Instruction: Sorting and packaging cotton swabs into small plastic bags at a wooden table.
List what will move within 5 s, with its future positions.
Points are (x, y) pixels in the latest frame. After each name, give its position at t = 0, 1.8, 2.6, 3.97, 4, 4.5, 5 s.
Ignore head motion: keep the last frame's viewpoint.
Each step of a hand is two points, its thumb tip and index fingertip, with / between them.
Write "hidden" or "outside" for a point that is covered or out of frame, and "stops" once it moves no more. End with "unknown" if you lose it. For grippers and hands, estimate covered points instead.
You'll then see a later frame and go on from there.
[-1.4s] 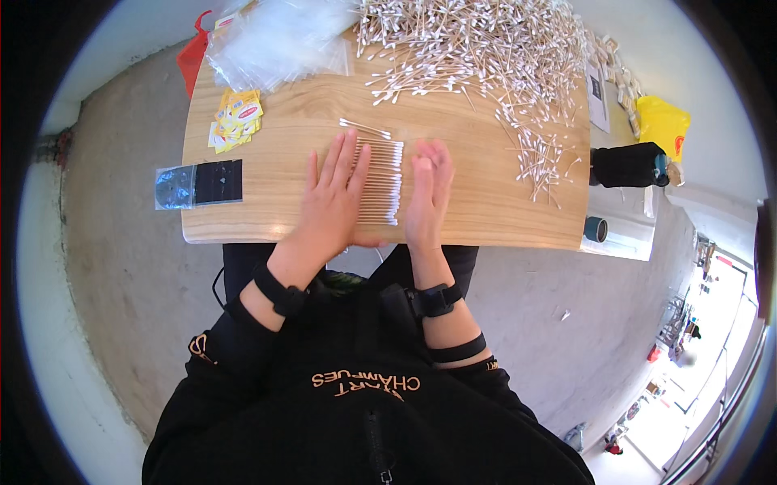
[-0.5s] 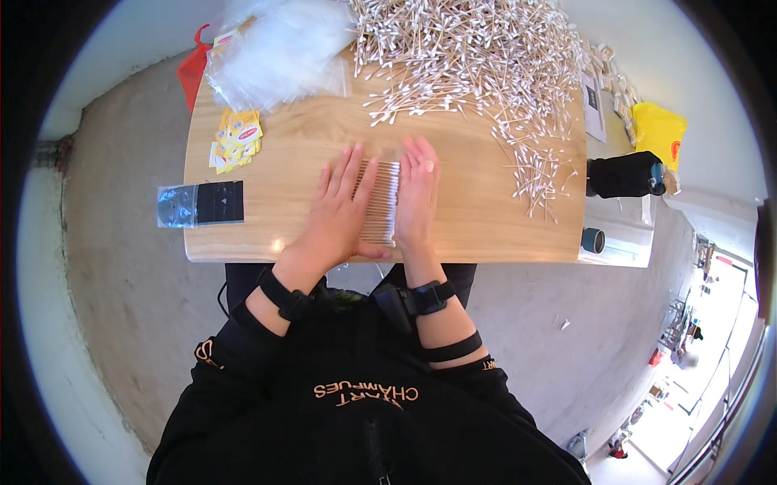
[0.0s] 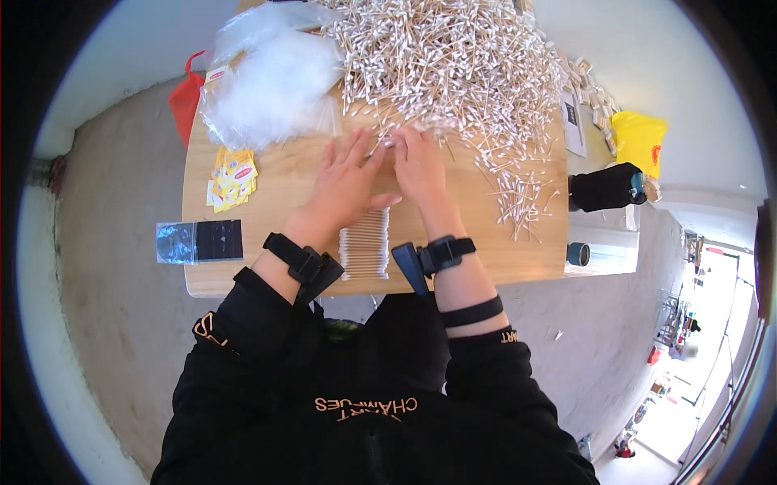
small batch of cotton swabs: (382, 136) (394, 146) (381, 162) (401, 178) (401, 179) (389, 187) (378, 175)
single cotton swab: hidden hidden hidden (418, 276) (418, 276) (417, 260) hidden
left hand: (392, 198)/(378, 145) (354, 182)/(357, 153) (358, 194)/(363, 181) (387, 199)/(393, 165) (388, 198)/(392, 161) (384, 215)/(382, 149) (355, 218)/(347, 151)
right hand: (396, 149)/(395, 132) (524, 179)/(520, 175) (389, 166)/(389, 154) (446, 196)/(453, 179) (445, 202)/(454, 185) (423, 265)/(427, 258) (439, 169)/(446, 162)

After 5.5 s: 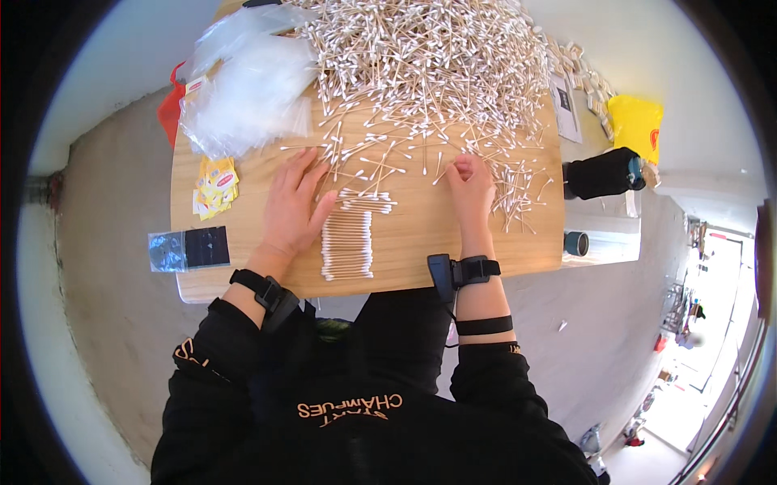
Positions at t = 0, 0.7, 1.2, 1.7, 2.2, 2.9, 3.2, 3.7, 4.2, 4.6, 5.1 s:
small batch of cotton swabs: (362, 176) (362, 176) (362, 176) (365, 169) (365, 169) (382, 166) (384, 164) (381, 171) (366, 174) (361, 174) (368, 172)
left hand: (332, 194)/(323, 164) (331, 190)/(316, 159) (328, 189)/(318, 149) (341, 176)/(349, 157) (358, 181)/(353, 135) (359, 182)/(374, 149) (377, 204)/(375, 149) (373, 228)/(366, 155) (331, 190)/(328, 144) (336, 175)/(344, 157) (330, 174)/(333, 157)
right hand: (449, 166)/(457, 161) (485, 166)/(487, 168) (416, 158)/(421, 150) (379, 176)/(384, 163) (379, 173)/(379, 167) (402, 172)/(413, 148) (425, 172)/(428, 156) (441, 161)/(443, 155) (411, 179)/(415, 150) (379, 164)/(378, 151) (452, 149)/(449, 146)

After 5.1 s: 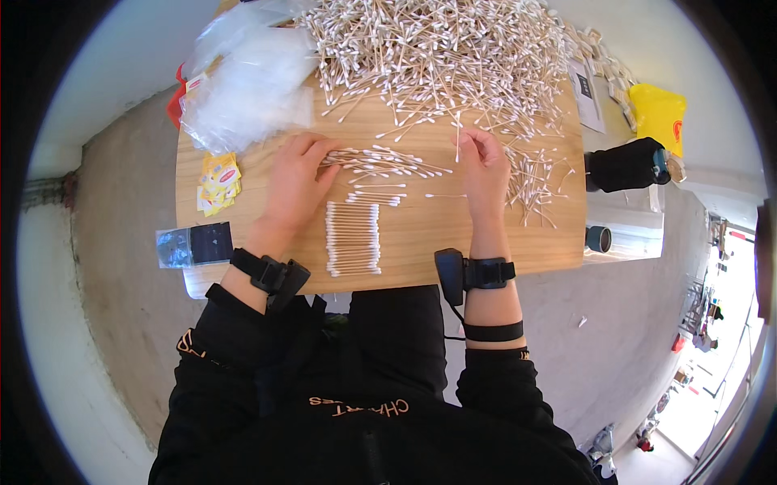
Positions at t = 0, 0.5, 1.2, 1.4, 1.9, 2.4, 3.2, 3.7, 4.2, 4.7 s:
small batch of cotton swabs: (374, 162) (373, 162) (369, 161) (374, 162) (373, 162) (361, 161) (370, 165) (381, 177) (379, 176) (385, 172)
left hand: (334, 166)/(336, 148) (318, 168)/(321, 148) (323, 166)/(323, 154) (326, 166)/(326, 156) (325, 166)/(324, 159) (328, 170)/(327, 157) (354, 155)/(350, 131) (396, 224)/(372, 148) (393, 229)/(388, 159) (405, 220)/(376, 140)
right hand: (463, 136)/(460, 133) (447, 145)/(451, 135) (395, 180)/(394, 175) (468, 161)/(470, 155) (401, 161)/(419, 145) (384, 175)/(385, 154) (392, 170)/(394, 157) (447, 194)/(449, 187) (395, 137)/(397, 130) (410, 137)/(406, 125)

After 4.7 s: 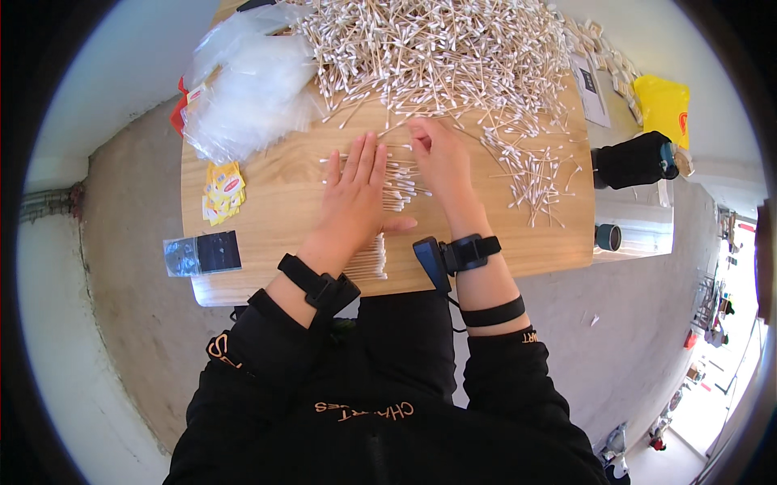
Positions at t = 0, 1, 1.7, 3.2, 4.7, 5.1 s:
left hand: (411, 225)/(379, 145) (415, 230)/(383, 149) (407, 228)/(390, 140) (400, 223)/(373, 137) (405, 209)/(374, 130) (403, 219)/(377, 138)
right hand: (414, 140)/(409, 128) (425, 132)/(416, 120) (430, 153)/(430, 150) (461, 146)/(442, 122) (421, 128)/(414, 122) (449, 146)/(447, 135)

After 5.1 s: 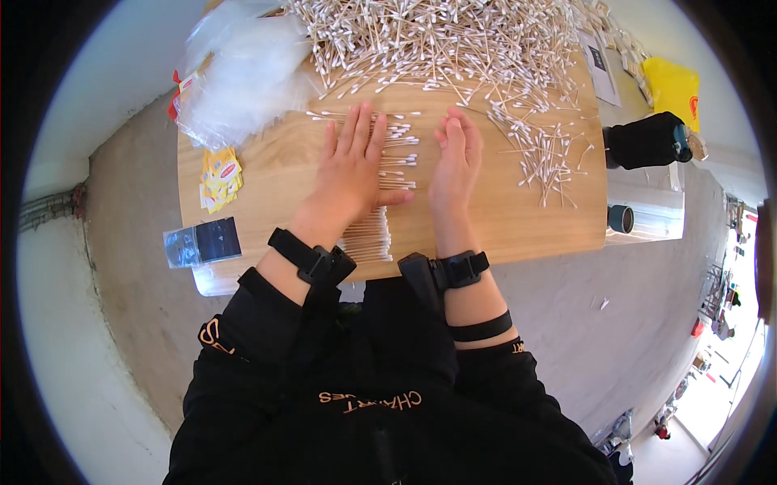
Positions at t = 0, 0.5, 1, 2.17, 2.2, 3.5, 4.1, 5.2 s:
small batch of cotton swabs: (390, 150) (386, 153) (390, 152) (377, 148) (377, 148) (371, 147) (372, 149) (370, 142)
left hand: (407, 198)/(377, 115) (402, 198)/(370, 112) (408, 196)/(373, 110) (389, 208)/(360, 107) (393, 211)/(366, 109) (380, 213)/(353, 119) (384, 214)/(355, 123) (401, 225)/(378, 133)
right hand: (453, 120)/(451, 110) (435, 91)/(427, 78) (443, 100)/(417, 87) (427, 103)/(410, 82) (426, 101)/(408, 80) (395, 134)/(401, 115) (391, 134)/(398, 128) (439, 117)/(429, 109)

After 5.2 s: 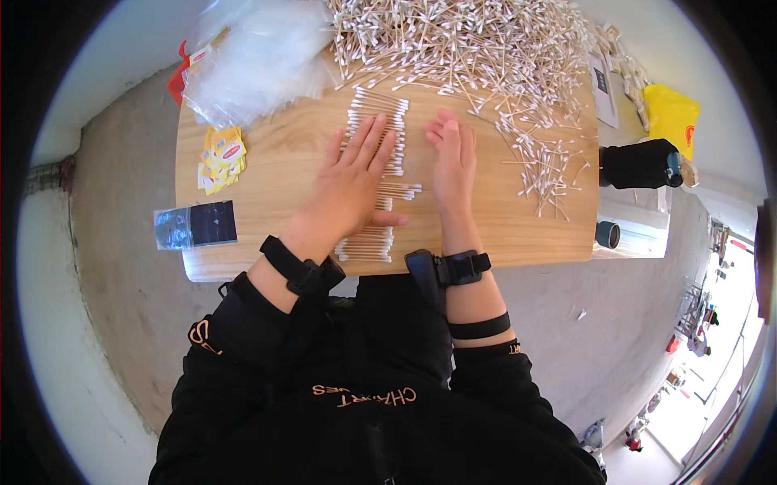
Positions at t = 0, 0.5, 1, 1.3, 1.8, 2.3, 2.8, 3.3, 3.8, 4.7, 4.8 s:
aligned row of cotton swabs: (368, 240) (370, 228) (370, 228) (368, 226) (364, 229) (367, 224) (373, 227) (362, 227) stops
left hand: (402, 223)/(389, 130) (387, 245)/(366, 147) (387, 255)/(370, 165) (383, 244)/(351, 147) (369, 226)/(327, 129) (380, 231)/(359, 130) (387, 249)/(382, 156) (392, 203)/(367, 106) (387, 184)/(369, 90) unknown
right hand: (451, 121)/(441, 112) (437, 163)/(421, 133) (435, 166)/(417, 133) (441, 161)/(424, 133) (446, 147)/(435, 119) (443, 134)/(429, 110) (436, 133)/(427, 110) (404, 99)/(415, 84) (399, 116)/(419, 94) (437, 134)/(443, 127) (476, 138)/(487, 130)

